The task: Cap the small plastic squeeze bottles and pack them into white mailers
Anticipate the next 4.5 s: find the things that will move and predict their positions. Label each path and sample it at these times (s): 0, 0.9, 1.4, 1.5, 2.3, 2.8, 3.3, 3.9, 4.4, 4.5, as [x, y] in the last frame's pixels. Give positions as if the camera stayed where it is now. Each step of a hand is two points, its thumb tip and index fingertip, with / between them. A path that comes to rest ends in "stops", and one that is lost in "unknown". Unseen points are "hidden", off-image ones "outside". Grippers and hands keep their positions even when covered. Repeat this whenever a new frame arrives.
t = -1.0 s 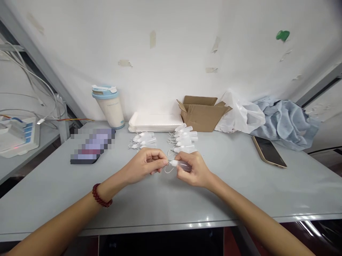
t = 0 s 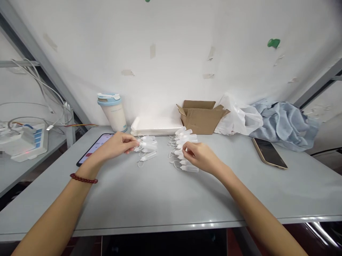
small plastic squeeze bottle: [190, 169] [187, 169] [187, 173] [186, 171] [180, 166] stops
left hand: [140, 144]/[133, 151] [148, 157]/[150, 154] [148, 157]/[150, 155] [151, 156]/[152, 157] [167, 162]/[167, 168] [166, 157]/[163, 167] [167, 160]/[164, 169] stops
right hand: [185, 151]/[185, 155] [188, 169]/[191, 168] [187, 176]/[190, 174] [187, 174]/[186, 172] [179, 168]/[180, 169] [179, 167]/[184, 168] stops

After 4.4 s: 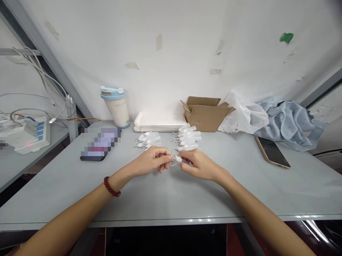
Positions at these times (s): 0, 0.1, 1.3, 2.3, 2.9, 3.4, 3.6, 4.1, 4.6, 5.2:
small plastic squeeze bottle: [184, 161] [184, 161] [182, 162] [184, 158] [184, 160] [184, 160] [183, 163] [183, 163] [181, 162] [178, 156]
left hand: [174, 158]/[170, 166] [174, 156]/[170, 165] [173, 157]/[170, 165] [169, 149]/[170, 155] [171, 153]/[171, 161] [172, 155]/[170, 163] [172, 158]/[170, 167] [172, 159]/[171, 168] [171, 156]/[168, 165] [169, 155]/[166, 163]
right hand: [183, 164]/[189, 166] [184, 164]/[189, 166] [182, 165]/[183, 168] [182, 161]/[183, 163] [181, 162]/[182, 165] [183, 164]/[184, 167] [183, 168]/[187, 170] [180, 166]/[187, 171] [176, 165]/[184, 168] [176, 161]/[183, 163]

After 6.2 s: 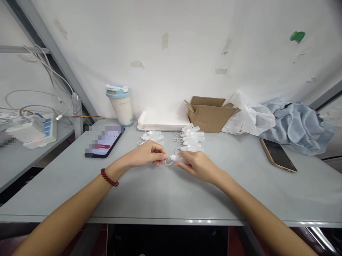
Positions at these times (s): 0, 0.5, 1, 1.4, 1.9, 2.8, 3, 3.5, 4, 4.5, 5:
small plastic squeeze bottle: [178, 159] [155, 141] [157, 139] [157, 139] hidden hidden hidden hidden hidden hidden hidden
small plastic squeeze bottle: hidden [189, 151] [189, 149] [188, 149] [186, 145] [182, 147] stops
left hand: [169, 157]/[166, 164] [149, 141]/[143, 147] [147, 142]/[138, 148] [148, 140]/[141, 148] [162, 146]/[160, 151] [169, 148]/[170, 154] [169, 147]/[170, 153] [169, 148]/[170, 153] [172, 153]/[171, 159] [174, 152]/[169, 161] [173, 152]/[172, 157]
right hand: [177, 164]/[180, 161] [186, 153]/[185, 151] [190, 150]/[186, 148] [189, 152]/[186, 148] [188, 148]/[183, 144] [186, 148]/[182, 145] [186, 149]/[182, 146] [186, 149]/[181, 148] [185, 152]/[180, 151] [185, 152]/[180, 150] [186, 150]/[182, 148]

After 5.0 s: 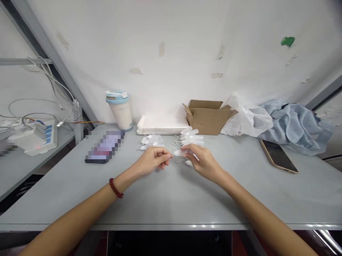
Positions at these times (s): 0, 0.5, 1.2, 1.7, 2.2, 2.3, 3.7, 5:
small plastic squeeze bottle: [182, 153] [179, 157] [157, 154] [159, 155] hidden hidden hidden hidden
small plastic squeeze bottle: hidden hidden [195, 164] [195, 164] [194, 163] [194, 163] [184, 159] [183, 159]
left hand: [173, 156]/[172, 161] [170, 160]/[167, 167] [149, 154]/[143, 161] [156, 156]/[154, 156] [162, 162]/[158, 154] [162, 162]/[159, 154] [172, 157]/[171, 163] [171, 157]/[171, 164]
right hand: [185, 154]/[181, 152] [181, 158]/[177, 156] [190, 149]/[189, 151] [194, 153]/[194, 155] [195, 162]/[194, 161] [196, 163]/[195, 162] [186, 164]/[183, 160] [185, 163]/[180, 160]

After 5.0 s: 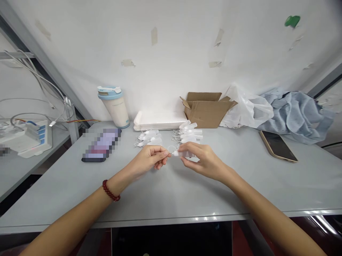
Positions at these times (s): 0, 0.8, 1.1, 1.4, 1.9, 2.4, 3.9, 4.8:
small plastic squeeze bottle: [182, 154] [179, 156] [179, 154] [177, 158] [159, 141] [155, 144] hidden hidden
left hand: [170, 152]/[169, 160] [171, 155]/[168, 164] [168, 150]/[168, 158] [171, 155]/[168, 162] [153, 141]/[148, 150] [148, 146]/[136, 155] [172, 159]/[171, 149] [170, 155]/[170, 160]
right hand: [184, 158]/[179, 155] [179, 157]/[176, 156] [178, 157]/[176, 154] [176, 159]/[173, 157] [184, 146]/[182, 142] [192, 147]/[190, 148] [186, 157]/[181, 153] [188, 154]/[184, 150]

